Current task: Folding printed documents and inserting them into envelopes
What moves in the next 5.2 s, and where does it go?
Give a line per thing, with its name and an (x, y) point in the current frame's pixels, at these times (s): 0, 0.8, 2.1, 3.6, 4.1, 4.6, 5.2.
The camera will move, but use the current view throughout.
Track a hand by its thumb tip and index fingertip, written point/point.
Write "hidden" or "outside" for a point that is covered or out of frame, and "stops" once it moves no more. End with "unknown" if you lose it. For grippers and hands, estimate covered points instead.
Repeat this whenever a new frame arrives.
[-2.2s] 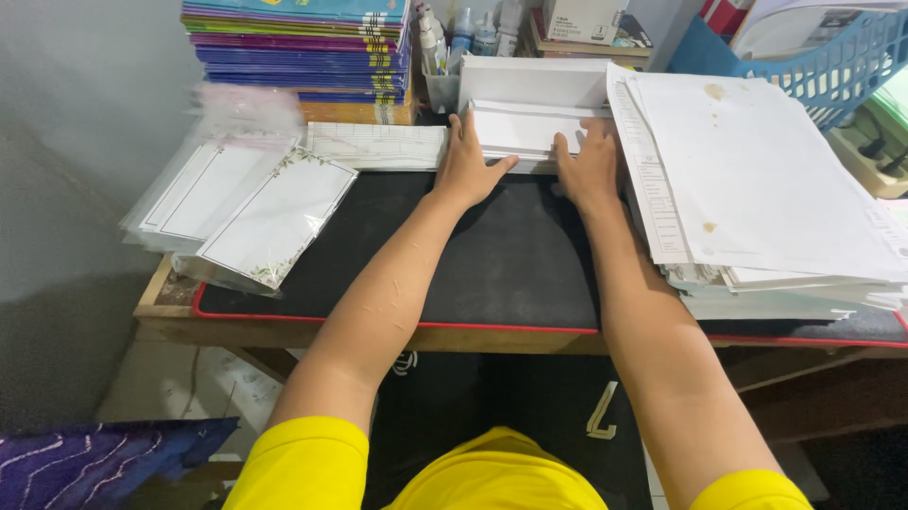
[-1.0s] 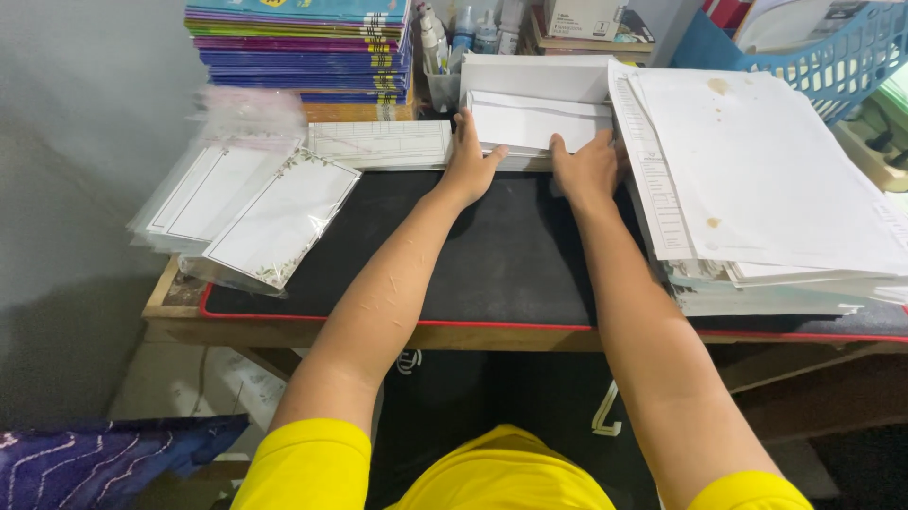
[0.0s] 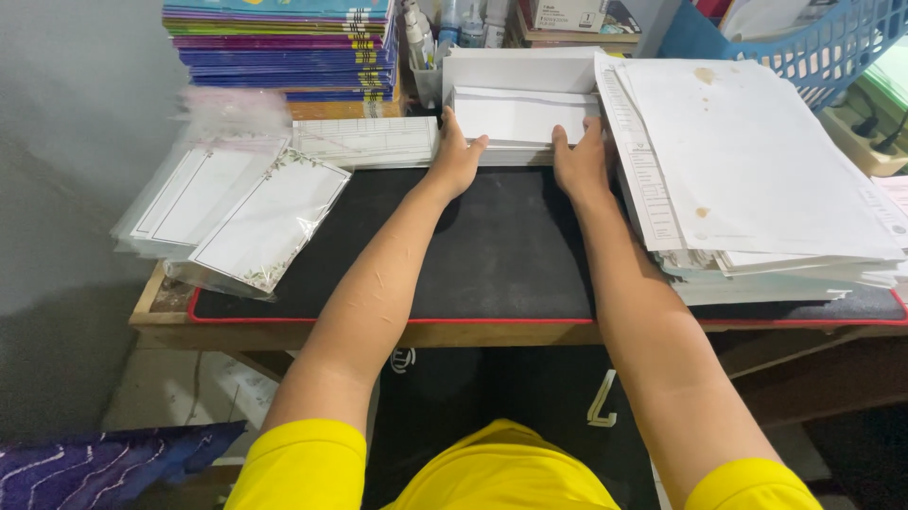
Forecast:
stained white paper sheet: (758, 157) (758, 157) (532, 182) (490, 248) stops
left hand: (482, 138)/(444, 110) (489, 133)/(483, 92) (486, 124)/(480, 105) (535, 359)/(530, 304) (573, 351)/(581, 293) (567, 335)/(543, 282) (572, 352)/(545, 299)
right hand: (558, 126)/(588, 121) (491, 167)/(521, 136) (452, 315)/(477, 260) (533, 285)/(549, 298) (576, 282)/(548, 284) (551, 302)/(536, 246) (587, 254)/(556, 258)

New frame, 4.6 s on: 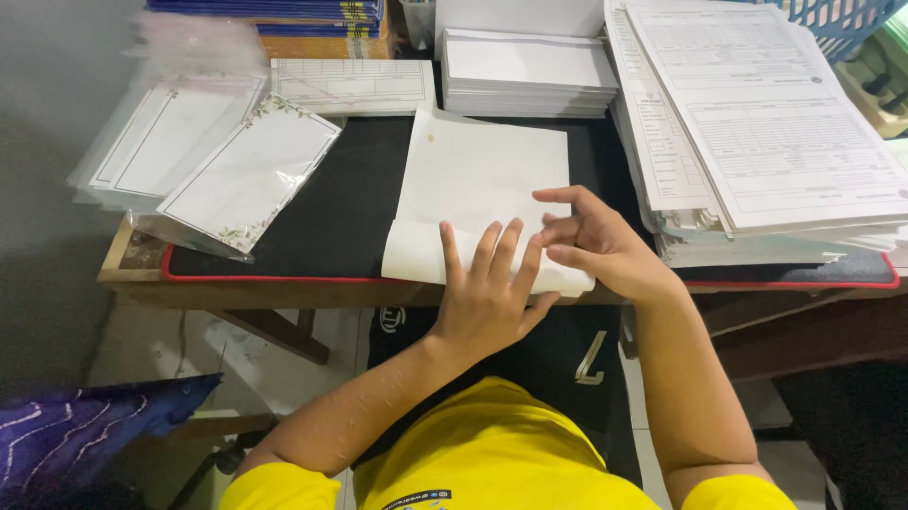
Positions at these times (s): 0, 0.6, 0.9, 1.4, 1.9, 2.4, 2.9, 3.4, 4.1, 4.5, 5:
stained white paper sheet: (485, 203) (486, 206) (485, 204) (483, 203) (485, 203) (488, 201) (491, 205) (516, 203) (470, 205) (493, 193) (491, 194)
left hand: (563, 291)/(540, 237) (566, 308)/(541, 254) (564, 299)/(533, 247) (561, 290)/(531, 236) (559, 276)/(534, 228) (545, 276)/(518, 222) (459, 281)/(417, 207) (440, 249)/(444, 236) (425, 129)/(424, 74) (462, 163)/(456, 105) (500, 198)/(482, 145)
right hand: (548, 257)/(534, 198) (588, 208)/(554, 212) (585, 214)/(556, 213) (572, 291)/(568, 269) (561, 297)/(558, 272) (570, 290)/(563, 273) (547, 294)/(553, 270) (611, 238)/(586, 241) (530, 117)/(553, 106) (549, 157)/(537, 140) (498, 190)/(509, 144)

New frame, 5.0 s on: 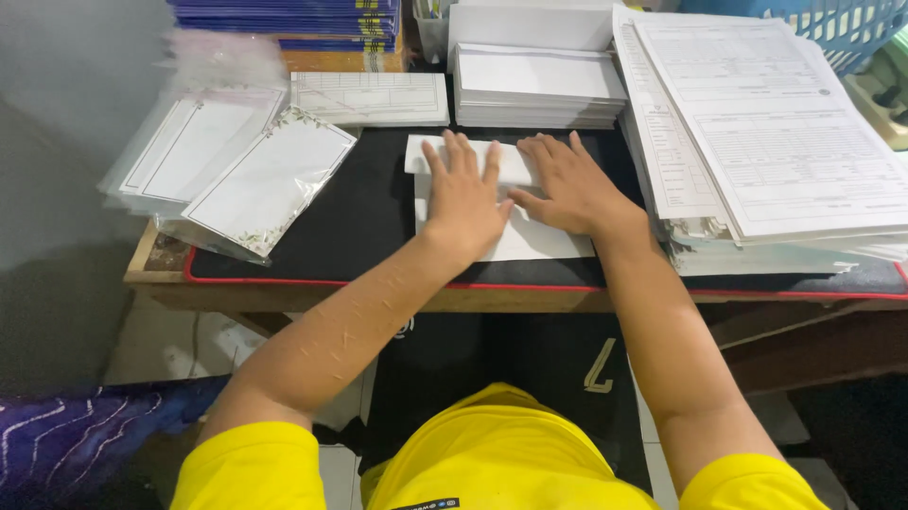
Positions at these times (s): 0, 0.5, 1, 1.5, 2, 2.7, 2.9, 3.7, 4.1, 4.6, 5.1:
stained white paper sheet: (502, 198) (504, 198) (503, 201) (503, 201) (507, 201) (502, 203) (499, 200) (490, 181) (470, 239) (482, 214) (469, 223)
left hand: (511, 203)/(494, 151) (511, 174)/(490, 142) (512, 178)/(486, 141) (512, 178)/(487, 143) (512, 183)/(479, 142) (447, 184)/(432, 143) (431, 186)/(423, 137) (408, 171)/(399, 189) (392, 254)/(369, 215) (491, 249)/(493, 193) (493, 225)/(498, 209)
right hand: (509, 194)/(520, 150) (521, 174)/(529, 143) (521, 172)/(531, 143) (515, 176)/(531, 140) (519, 180)/(536, 141) (524, 183)/(549, 143) (526, 188)/(551, 129) (557, 206)/(575, 208) (504, 304)/(501, 272) (522, 234)/(543, 192) (535, 247)/(542, 227)

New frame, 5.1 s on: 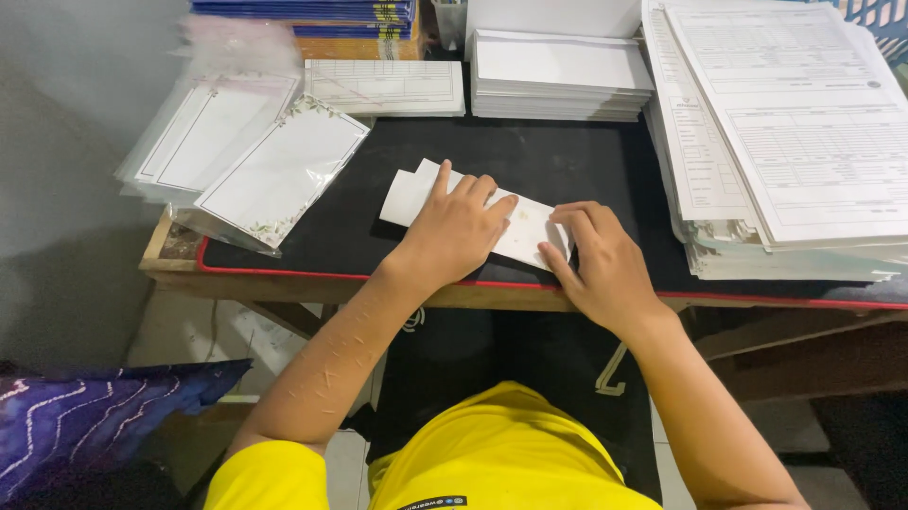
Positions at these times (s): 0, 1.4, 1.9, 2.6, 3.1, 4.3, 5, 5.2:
left hand: (504, 221)/(510, 204) (513, 215)/(495, 179) (509, 211)/(494, 177) (510, 216)/(491, 178) (475, 206)/(435, 155) (458, 213)/(442, 161) (433, 187)/(403, 164) (436, 188)/(396, 183)
right hand: (546, 245)/(554, 225) (548, 290)/(554, 258) (545, 266)/(569, 237) (516, 237)/(540, 197) (525, 254)/(551, 205) (546, 262)/(553, 212) (540, 238)/(556, 195) (542, 236)/(563, 200)

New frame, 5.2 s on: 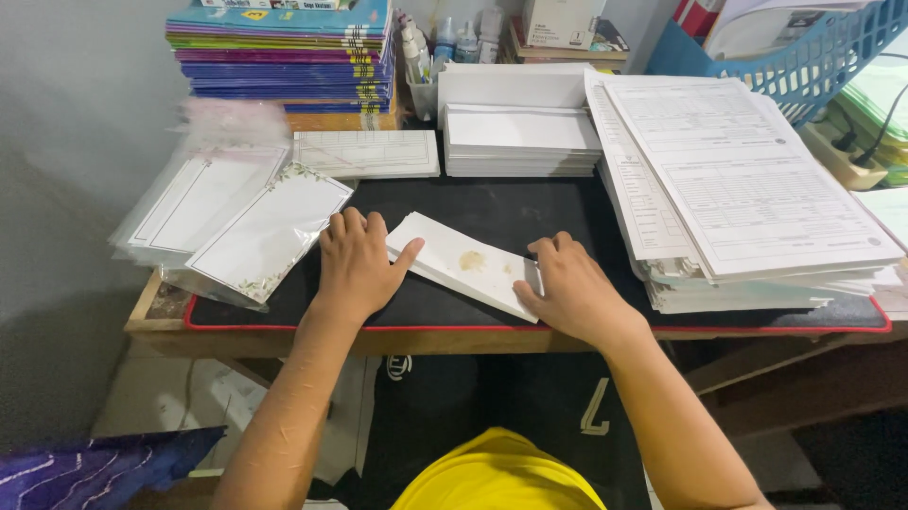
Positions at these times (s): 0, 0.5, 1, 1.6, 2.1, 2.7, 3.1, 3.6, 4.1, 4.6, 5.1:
stained white paper sheet: (467, 266) (476, 279) (479, 283) (471, 288) (482, 292) (505, 304) (521, 170) (513, 123) (499, 126) (504, 127) (512, 121)
left hand: (419, 243)/(381, 239) (423, 258)/(391, 248) (423, 260)/(394, 252) (418, 261)/(390, 251) (417, 254)/(393, 231) (437, 262)/(395, 253) (480, 183)/(477, 157) (455, 58)/(475, 42) (478, 73)/(480, 67) (480, 71)/(484, 70) (479, 67)/(477, 49)
right hand: (519, 283)/(536, 249) (691, 385)/(558, 347) unknown

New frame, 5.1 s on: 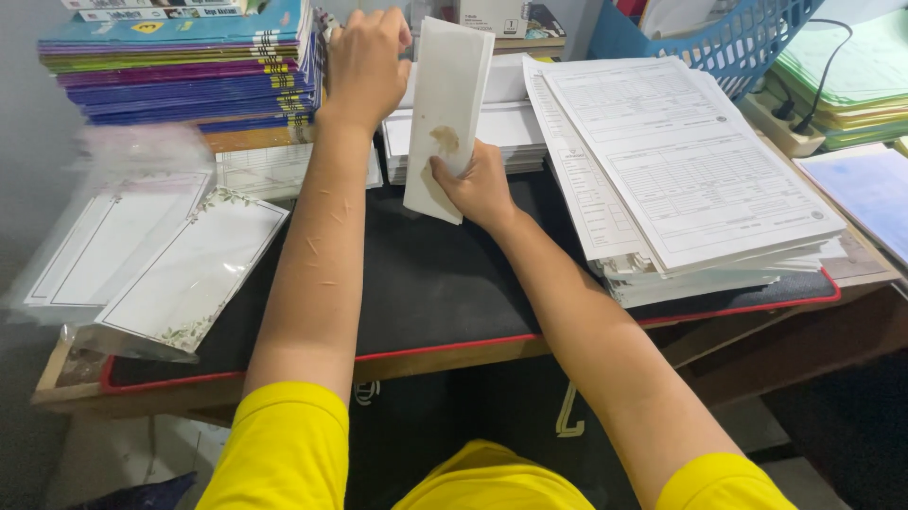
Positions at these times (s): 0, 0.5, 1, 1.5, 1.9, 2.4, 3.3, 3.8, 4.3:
stained white paper sheet: (447, 120) (451, 118) (502, 96) (504, 104) (441, 152) (441, 181) (415, 221) (403, 225) (391, 233)
white envelope with patterned flap: hidden (506, 123) outside (400, 323) (407, 316) (400, 306) stops
left hand: (408, 64)/(402, 45) (404, 92)/(416, 83) (365, 35)/(370, 34) (382, 386)/(365, 355) (411, 335)/(379, 306) (436, 290)/(404, 264) (409, 291)/(402, 284) (401, 285)/(400, 284) (401, 279)/(402, 273)
right hand: (433, 155)/(432, 140) (438, 153)/(440, 136) (470, 129)/(484, 119) (498, 113)/(526, 92) (455, 135)/(453, 118) (438, 149)/(440, 138) (450, 217)/(427, 194) (448, 230)/(439, 223) (409, 259)/(433, 235)

